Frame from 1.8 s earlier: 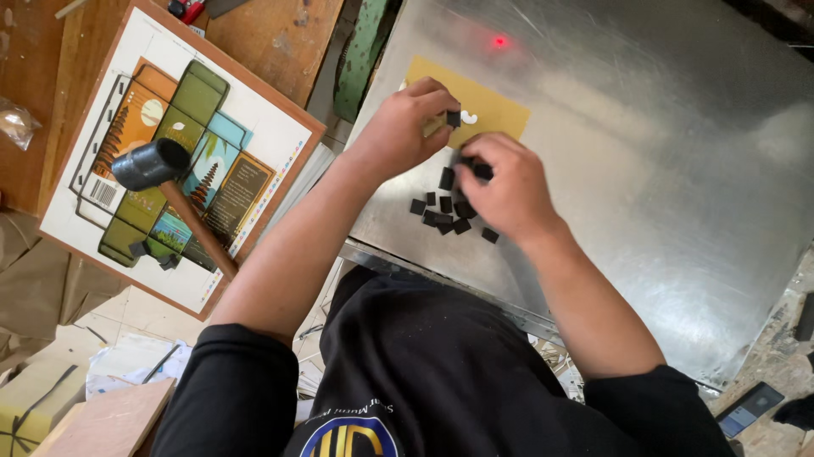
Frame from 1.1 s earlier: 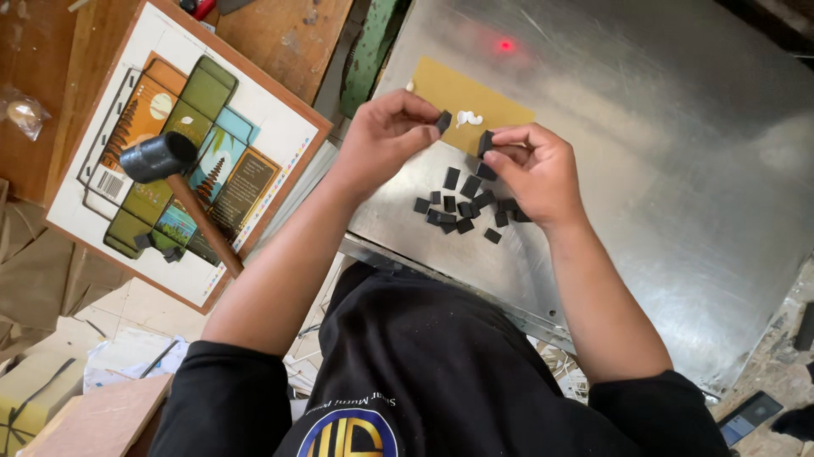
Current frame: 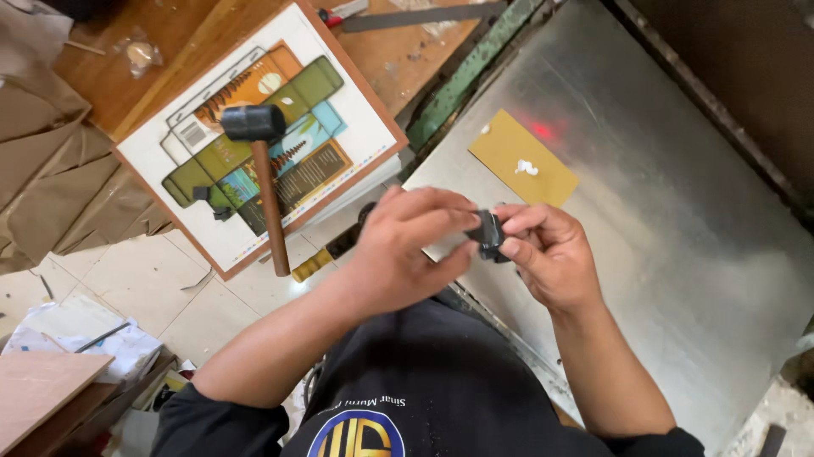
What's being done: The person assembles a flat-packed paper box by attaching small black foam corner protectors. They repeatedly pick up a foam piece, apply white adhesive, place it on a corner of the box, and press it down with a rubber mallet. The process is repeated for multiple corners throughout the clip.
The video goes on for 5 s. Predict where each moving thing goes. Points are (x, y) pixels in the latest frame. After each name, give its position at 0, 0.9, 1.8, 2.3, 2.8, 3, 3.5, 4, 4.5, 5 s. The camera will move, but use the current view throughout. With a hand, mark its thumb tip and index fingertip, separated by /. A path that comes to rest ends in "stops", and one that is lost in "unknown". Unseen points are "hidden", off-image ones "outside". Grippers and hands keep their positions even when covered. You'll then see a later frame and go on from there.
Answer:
black rubber mallet with wooden handle: (262, 163) (262, 163) (262, 163) (262, 163) (265, 163) (268, 160) (174, 195) (134, 201) (173, 203) (146, 222)
small black foam piece: (481, 227) (317, 213) (178, 193) (182, 167) (189, 170) stops
small black foam piece: (496, 234) (361, 200) (259, 213) (284, 207) (288, 186) (293, 169) (274, 165) (274, 181) (275, 182) (257, 176)
left hand: (472, 243)/(478, 226) (291, 236)/(272, 215) (156, 198)/(143, 193) (174, 172)/(150, 169) (256, 230)/(238, 225) (265, 233)/(251, 231) (153, 260)/(181, 252) (115, 270)/(146, 268) (153, 256)/(174, 272) (163, 267)/(164, 275)
right hand: (504, 246)/(512, 232) (360, 208)/(364, 193) (243, 215)/(245, 201) (271, 205)/(272, 194) (274, 182)/(272, 167) (279, 164)/(274, 141) (250, 162)/(243, 127) (247, 179)/(239, 138) (247, 183)/(237, 139) (230, 176)/(225, 153)

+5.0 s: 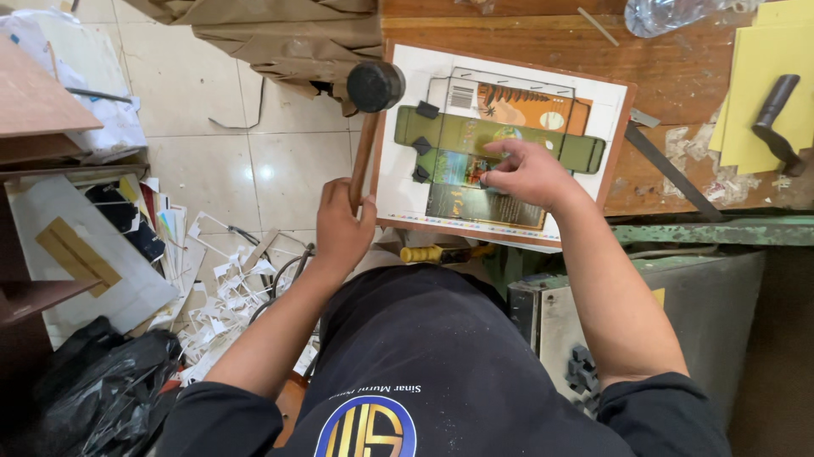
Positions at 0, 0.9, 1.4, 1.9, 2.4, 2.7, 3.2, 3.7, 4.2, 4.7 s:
black rubber mallet with wooden handle: (368, 129) (315, 168) (347, 148) (356, 122) (423, 60) (446, 67) (498, 211) (496, 193) (502, 198) (502, 198)
small black foam piece: (485, 182) (410, 133) stops
small black foam piece: hidden hidden hidden hidden hidden hidden hidden hidden (622, 382) (648, 368)
left hand: (367, 192)/(358, 197) (347, 229)/(337, 210) (346, 217)/(342, 230) (334, 184)/(336, 205) (382, 128)/(388, 125) (390, 129)/(393, 130) (445, 243)/(432, 235) (462, 233)/(467, 215) (613, 383)/(629, 383) (641, 373)/(650, 368)
right hand: (488, 178)/(487, 147) (399, 133)/(403, 123) (440, 146)/(442, 144) (468, 159)/(470, 151) (418, 139)/(417, 134) (411, 130)/(411, 131) (513, 262)/(513, 257) (597, 377)/(595, 372) (641, 442)/(646, 440) (607, 433)/(606, 429)

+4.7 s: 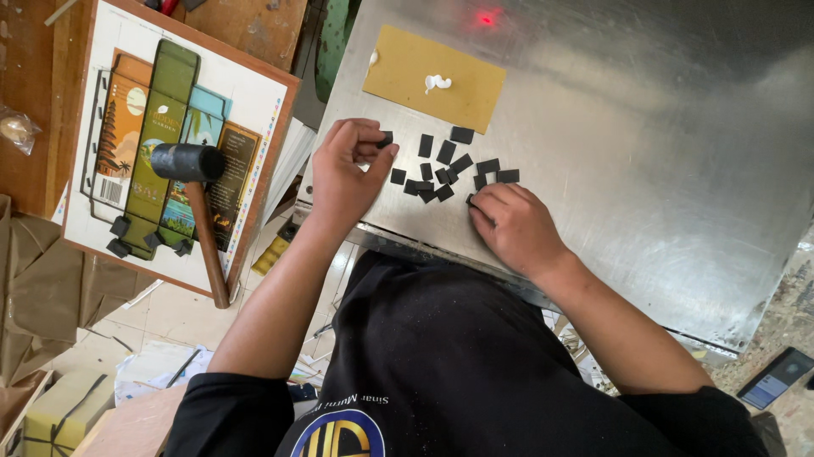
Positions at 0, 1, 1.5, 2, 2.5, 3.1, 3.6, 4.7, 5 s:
small black foam piece: (384, 138) (429, 84) (423, 128) (396, 166) (325, 209) (138, 268) (57, 343) (122, 271) (116, 273)
small black foam piece: (472, 201) (474, 114) (457, 124) (434, 157) (375, 168) (204, 231) (148, 271) (228, 218) (230, 219)
left hand: (391, 148)/(380, 139) (420, 87)/(428, 81) (418, 136)/(417, 118) (380, 183)/(383, 177) (303, 231)/(309, 231) (105, 294)/(107, 286) (43, 368)/(22, 372) (117, 284)/(104, 280) (117, 282)/(88, 282)
right hand: (470, 209)/(470, 205) (479, 114)/(474, 110) (471, 126)/(472, 116) (435, 168)/(429, 154) (364, 183)/(357, 171) (146, 274)/(140, 261) (82, 314)/(70, 311) (185, 237)/(180, 236) (188, 238)/(183, 236)

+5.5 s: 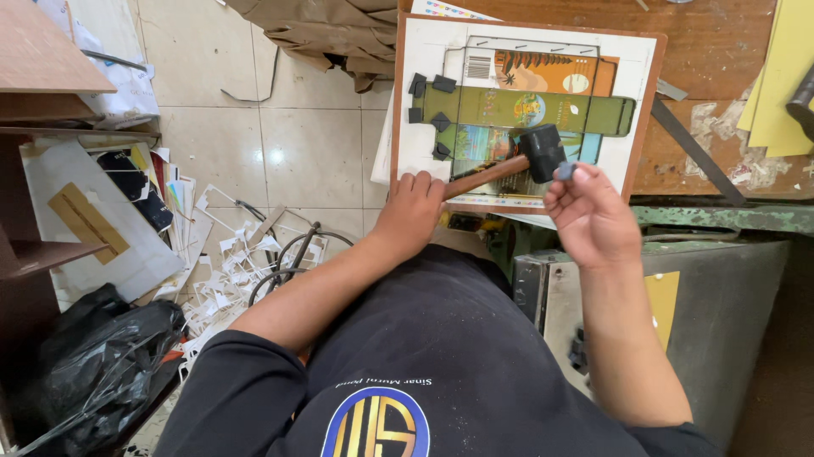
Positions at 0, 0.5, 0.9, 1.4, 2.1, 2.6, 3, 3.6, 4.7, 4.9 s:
black rubber mallet with wooden handle: (504, 168) (377, 131) (365, 130) (398, 82) (425, 51) (385, 133) (403, 139) (407, 143) (430, 181) (445, 164)
small black foam piece: (565, 171) (521, 145) (516, 140) (494, 138) (481, 163) (473, 180) (461, 189) (454, 194) (457, 174) (458, 170)
left hand: (442, 202)/(435, 190) (351, 197)/(357, 205) (343, 196)/(347, 203) (391, 159)/(376, 164) (404, 135)/(395, 133) (378, 196)/(369, 201) (401, 212)/(384, 207) (405, 209)/(388, 203) (400, 227)/(391, 235) (409, 215)/(393, 229)
right hand: (578, 173)/(576, 167) (529, 146)/(535, 124) (519, 142)/(525, 125) (499, 140)/(501, 116) (452, 134)/(436, 94) (477, 183)/(477, 179) (462, 194)/(465, 192) (450, 200)/(456, 195) (494, 198)/(500, 174) (494, 200)/(500, 174)

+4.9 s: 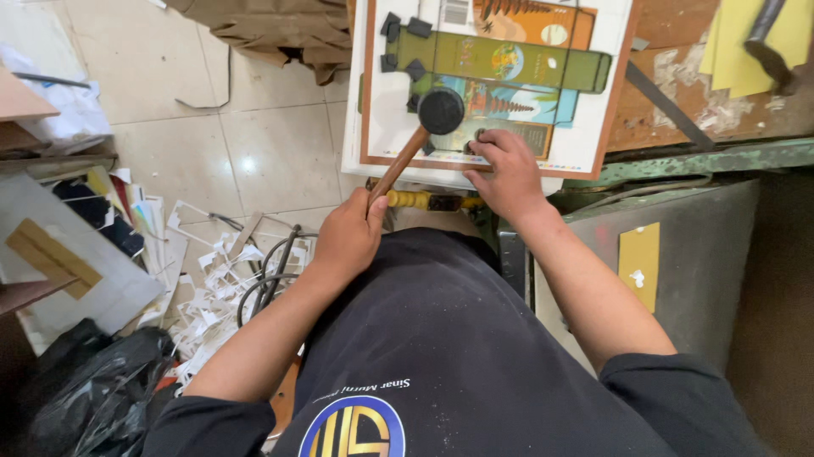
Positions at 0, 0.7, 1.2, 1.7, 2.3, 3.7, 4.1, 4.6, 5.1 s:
black rubber mallet with wooden handle: (415, 143) (462, 89) (507, 116) (524, 121) (517, 130) stops
small black foam piece: hidden hidden hidden hidden (625, 313) (691, 308) (756, 355) outside outside
small black foam piece: hidden hidden hidden hidden (644, 358) (657, 321) (717, 360) (740, 391) (718, 404)
left hand: (383, 199)/(370, 216) (427, 155)/(410, 160) (459, 180)/(454, 170) (526, 221)/(541, 203) (615, 313)/(625, 312) (681, 311)/(691, 297) (743, 357)/(751, 344) (811, 448)/outside outside
right hand: (469, 175)/(472, 147) (443, 164)/(437, 149) (501, 250)/(504, 239) (625, 373)/(632, 369) (642, 344)/(643, 340) (654, 328)/(666, 320) (719, 369)/(734, 368) (743, 403)/(756, 396) (723, 414)/(736, 402)

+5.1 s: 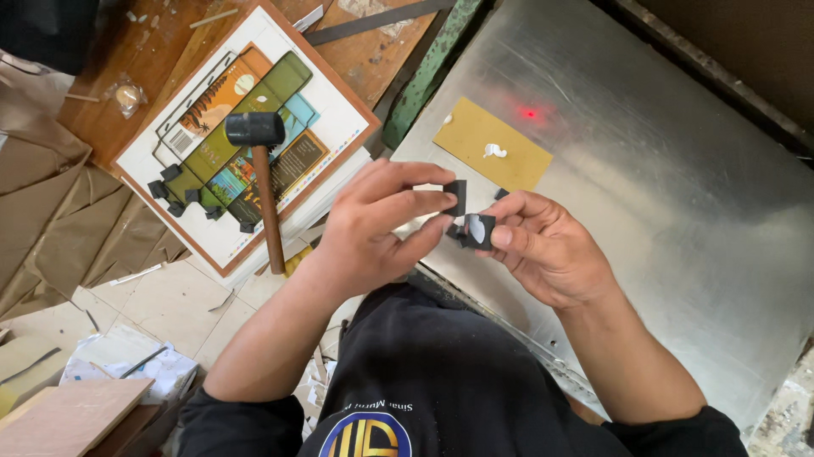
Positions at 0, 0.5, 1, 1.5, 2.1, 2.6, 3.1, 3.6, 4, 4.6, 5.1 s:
wooden die board with printed box layout: (246, 140) (246, 140) (246, 140) (246, 140) (246, 140) (246, 140) (246, 140) (246, 140) (234, 137) (207, 166) (214, 170)
small black foam piece: (454, 197) (424, 241) (387, 250) (338, 240) (234, 194) (220, 168) (222, 160) stops
small black foam piece: (478, 231) (443, 240) (340, 241) (252, 261) (231, 184) (257, 174) (259, 179) (262, 102) (306, 44) (304, 37) (296, 83)
left hand: (451, 212)/(454, 205) (394, 270)/(393, 262) (301, 300)/(297, 294) (156, 301)/(145, 292) (114, 200)/(95, 192) (117, 168)/(115, 147) (115, 163)/(120, 140) (115, 206)/(102, 201) (158, 227)/(163, 227) (208, 269)/(175, 258) (277, 234)/(259, 230)
right hand: (495, 234)/(489, 216) (458, 242)/(451, 224) (353, 241)/(345, 225) (259, 263)/(251, 253) (235, 177)/(231, 172) (260, 171)/(260, 164) (263, 176)/(263, 169) (261, 98)/(260, 87) (309, 42)/(311, 32) (305, 33)/(307, 21) (301, 83)/(300, 70)

